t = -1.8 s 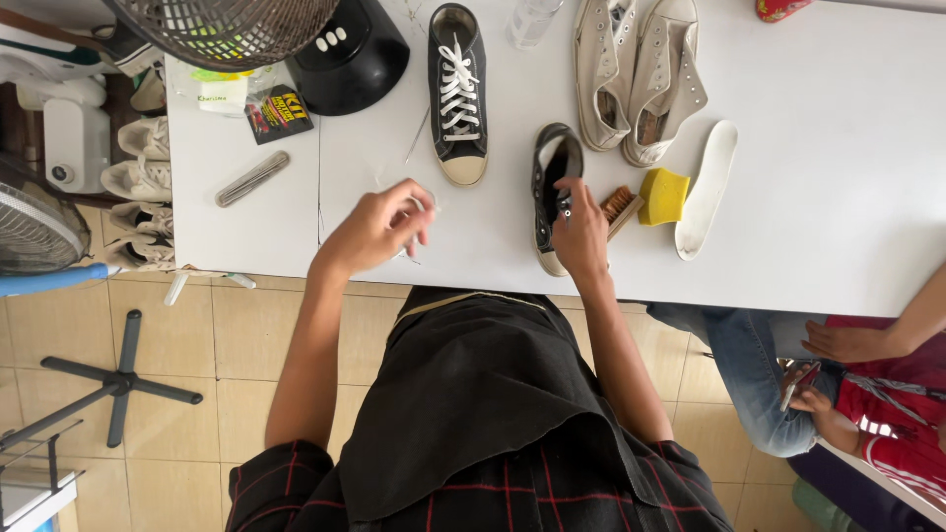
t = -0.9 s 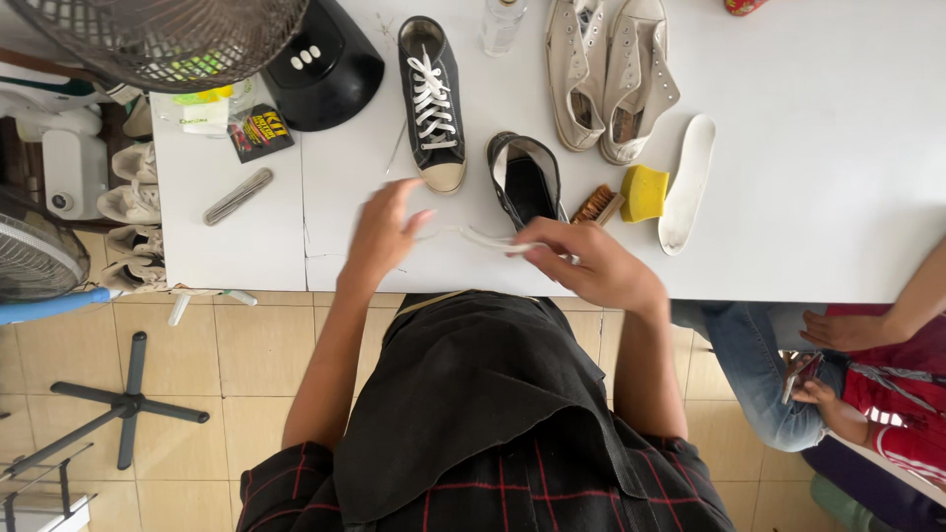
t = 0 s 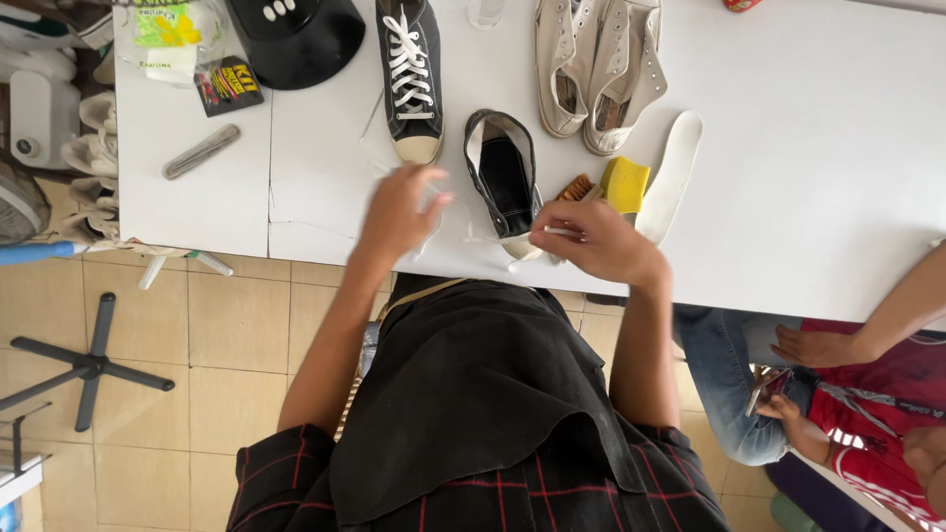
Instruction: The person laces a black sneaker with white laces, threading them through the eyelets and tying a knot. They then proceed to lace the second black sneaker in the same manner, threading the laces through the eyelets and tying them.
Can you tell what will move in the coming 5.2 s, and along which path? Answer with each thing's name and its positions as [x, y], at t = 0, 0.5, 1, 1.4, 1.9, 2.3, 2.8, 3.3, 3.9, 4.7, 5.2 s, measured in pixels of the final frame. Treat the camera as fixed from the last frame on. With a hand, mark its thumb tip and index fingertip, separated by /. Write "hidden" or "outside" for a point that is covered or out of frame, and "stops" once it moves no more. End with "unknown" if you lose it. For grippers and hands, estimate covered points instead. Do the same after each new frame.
white shoelace: [510, 238] [515, 232] [434, 210] [436, 206] [519, 221] [535, 231] [526, 234] [520, 235] [523, 233] [516, 207] [516, 228]
left hand: [449, 196]/[445, 175] [461, 227]/[451, 231] [534, 260]/[527, 249] [525, 232]/[516, 241] [519, 188]/[522, 201] [533, 218]/[533, 213] [523, 229]/[521, 216] [527, 226]/[524, 218] [523, 217]/[519, 219] [516, 246]/[525, 223] [495, 239]/[499, 240]
right hand: [541, 239]/[534, 245] [589, 243]/[582, 261] [524, 253]/[523, 258] [540, 230]/[541, 221] [559, 218]/[556, 206] [551, 214]/[554, 212] [538, 218]/[540, 218] [539, 215]/[546, 226] [526, 221]/[543, 220] [527, 232]/[537, 218] [527, 231]/[531, 224]

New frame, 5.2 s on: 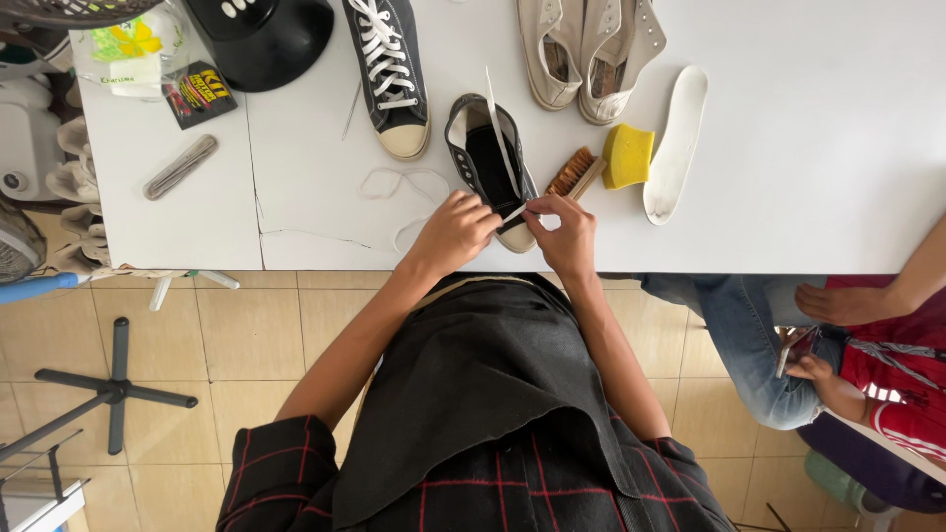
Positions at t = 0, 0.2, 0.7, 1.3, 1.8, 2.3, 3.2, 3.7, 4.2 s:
white shoelace: [513, 211] [504, 211] [505, 219] [519, 220] [531, 212] [519, 223] [538, 216] [539, 209] [551, 208]
left hand: [492, 225]/[497, 226] [475, 216]/[476, 220] [504, 240]/[498, 230] [500, 238]/[494, 248] [506, 235]/[499, 246] [508, 244]/[507, 245] [496, 247]/[491, 249] [516, 243]/[514, 249] [497, 234]/[492, 242]
right hand: [524, 213]/[528, 205] [523, 215]/[525, 204] [502, 223]/[510, 218] [542, 202]/[552, 205] [563, 184]/[576, 192] [521, 226]/[526, 228] [576, 190]/[586, 194] [504, 230]/[506, 221] [611, 173]/[621, 181]

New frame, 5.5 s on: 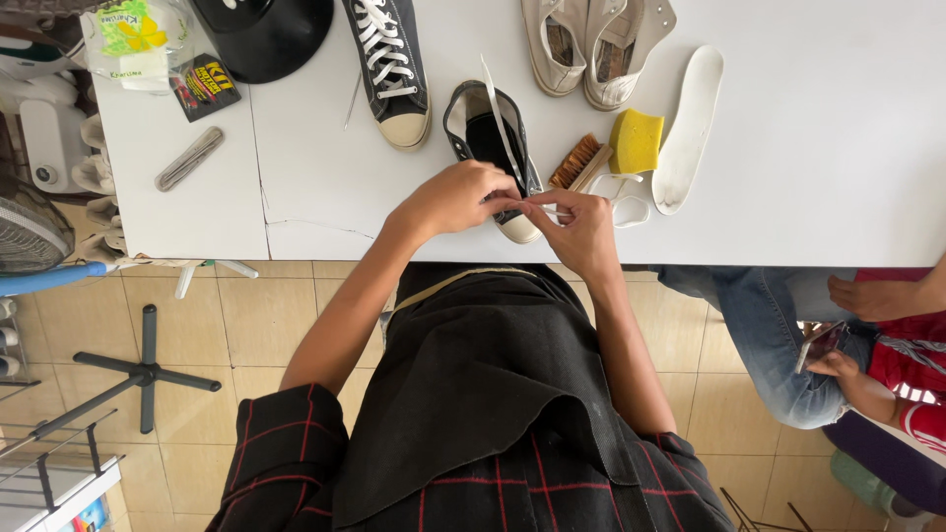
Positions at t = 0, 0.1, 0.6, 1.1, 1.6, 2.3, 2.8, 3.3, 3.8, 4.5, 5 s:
black canvas sneaker: [494, 157] [493, 160] [505, 175] [504, 178] [504, 176] [490, 177] [490, 177] [490, 177] [490, 177] [497, 170] [486, 171]
white shoelace: [569, 204] [568, 204] [582, 208] [581, 207] [581, 204] [473, 167] [474, 176] [493, 183] [497, 183] [392, 118] hidden
left hand: [516, 206]/[513, 208] [507, 204]/[512, 197] [511, 207]/[508, 209] [513, 200]/[509, 208] [501, 205]/[508, 210] [431, 118]/[434, 114] [450, 148]/[434, 123] [482, 163]/[475, 146] [488, 160]/[485, 147] outside/[76, 22] unknown
right hand: [525, 209]/[525, 202] [533, 205]/[534, 199] [512, 216]/[514, 220] [513, 220]/[519, 231] [507, 220]/[518, 211] [486, 163]/[500, 148] [495, 141]/[487, 145] [482, 151]/[500, 141] [491, 155]/[490, 148] [518, 238]/[540, 183] [490, 237]/[525, 183]

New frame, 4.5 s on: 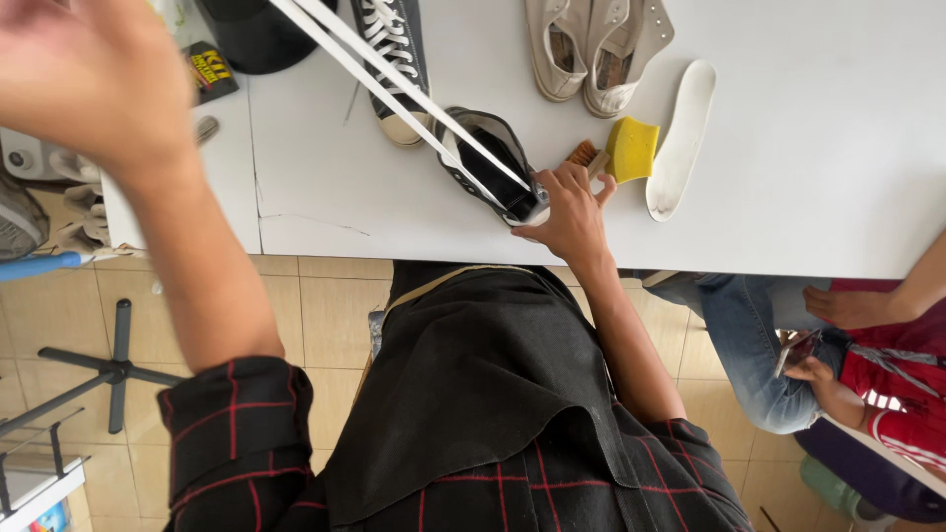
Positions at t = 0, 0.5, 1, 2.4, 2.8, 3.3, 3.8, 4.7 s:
black canvas sneaker: [495, 167] [485, 168] [480, 228] [479, 164] [481, 165] [475, 162] [478, 168] [404, 347]
white shoelace: [406, 103] hidden hidden [479, 219] [476, 216] [482, 201] [441, 246] [492, 317]
right hand: [513, 235]/[537, 182] [486, 233]/[522, 181] [505, 190]/[527, 211] [476, 206]/[470, 206] [479, 202]/[478, 200] [468, 258]/[447, 244] [475, 223]/[509, 221] [602, 393]/[587, 372]

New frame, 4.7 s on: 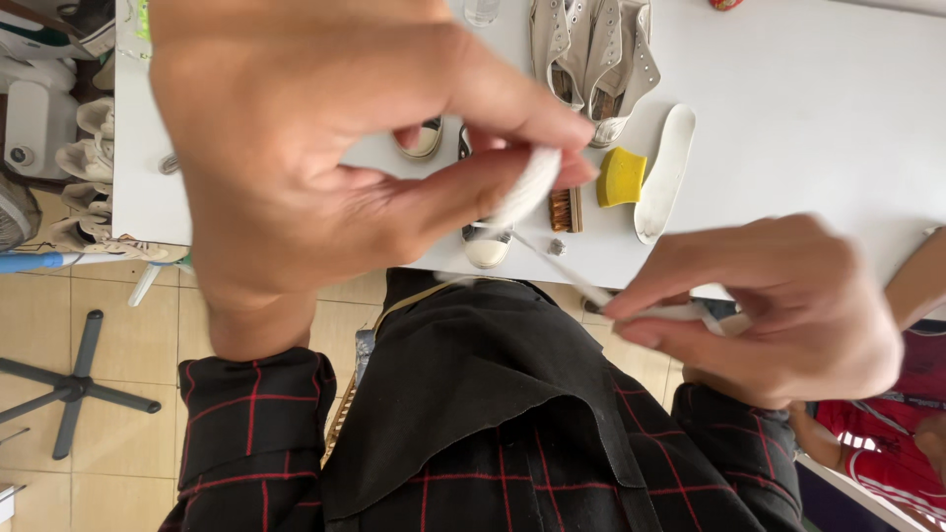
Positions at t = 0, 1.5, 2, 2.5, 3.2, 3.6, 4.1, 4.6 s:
black canvas sneaker: [486, 229] [486, 229] [488, 233] [490, 223] [494, 196] stops
white shoelace: [544, 236] [601, 136] [505, 219] [530, 189] [587, 122] [602, 138] [626, 137] [468, 229]
left hand: [502, 162]/[506, 172] [389, 103]/[403, 78] [336, 175]/[353, 140] [370, 135]/[382, 93] [350, 126]/[359, 45] [366, 141]/[373, 49] [403, 204]/[410, 3] [225, 224]/[198, 192]
right hand: [627, 330]/[613, 312] [715, 16]/[752, 12] [538, 223]/[534, 218] unknown

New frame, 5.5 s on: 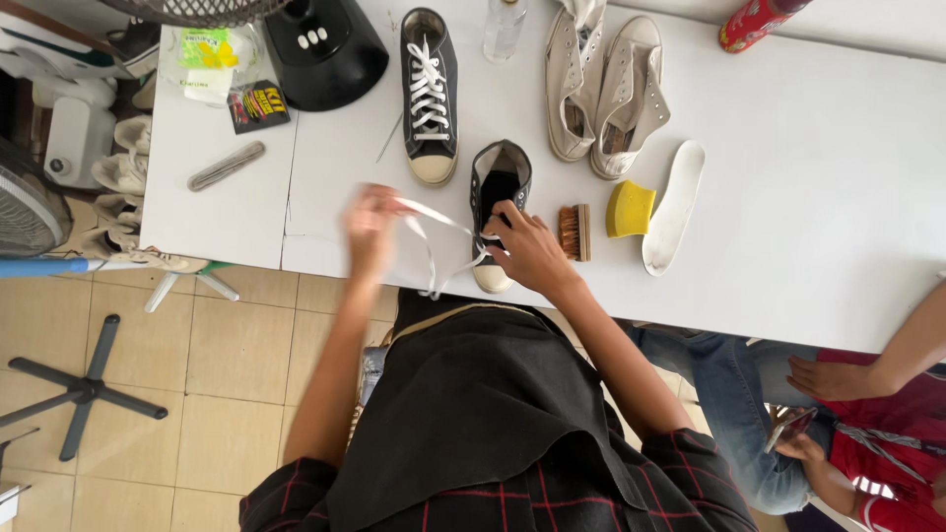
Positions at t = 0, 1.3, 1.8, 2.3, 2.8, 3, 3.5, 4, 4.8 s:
black canvas sneaker: [498, 213] [505, 207] [504, 209] [505, 207] [505, 208] [506, 208] [504, 207] [502, 205] [507, 190]
white shoelace: [436, 236] [459, 241] [469, 236] [472, 237] [472, 239] [476, 238] [482, 247] [486, 247] [560, 282]
left hand: [389, 199]/[396, 196] [475, 245]/[470, 226] [466, 228]/[466, 226] [470, 231]/[470, 225] [467, 229]/[465, 228] [460, 220]/[469, 230] [477, 256]/[465, 251] [482, 264]/[470, 260] [546, 287]/[531, 278]
right hand: [489, 247]/[492, 228] [500, 240]/[496, 237] [496, 240]/[495, 236] [493, 238]/[493, 231] [493, 238]/[496, 231] [498, 242]/[500, 238] [509, 263]/[505, 239] [483, 260]/[487, 234] [598, 294]/[610, 298]

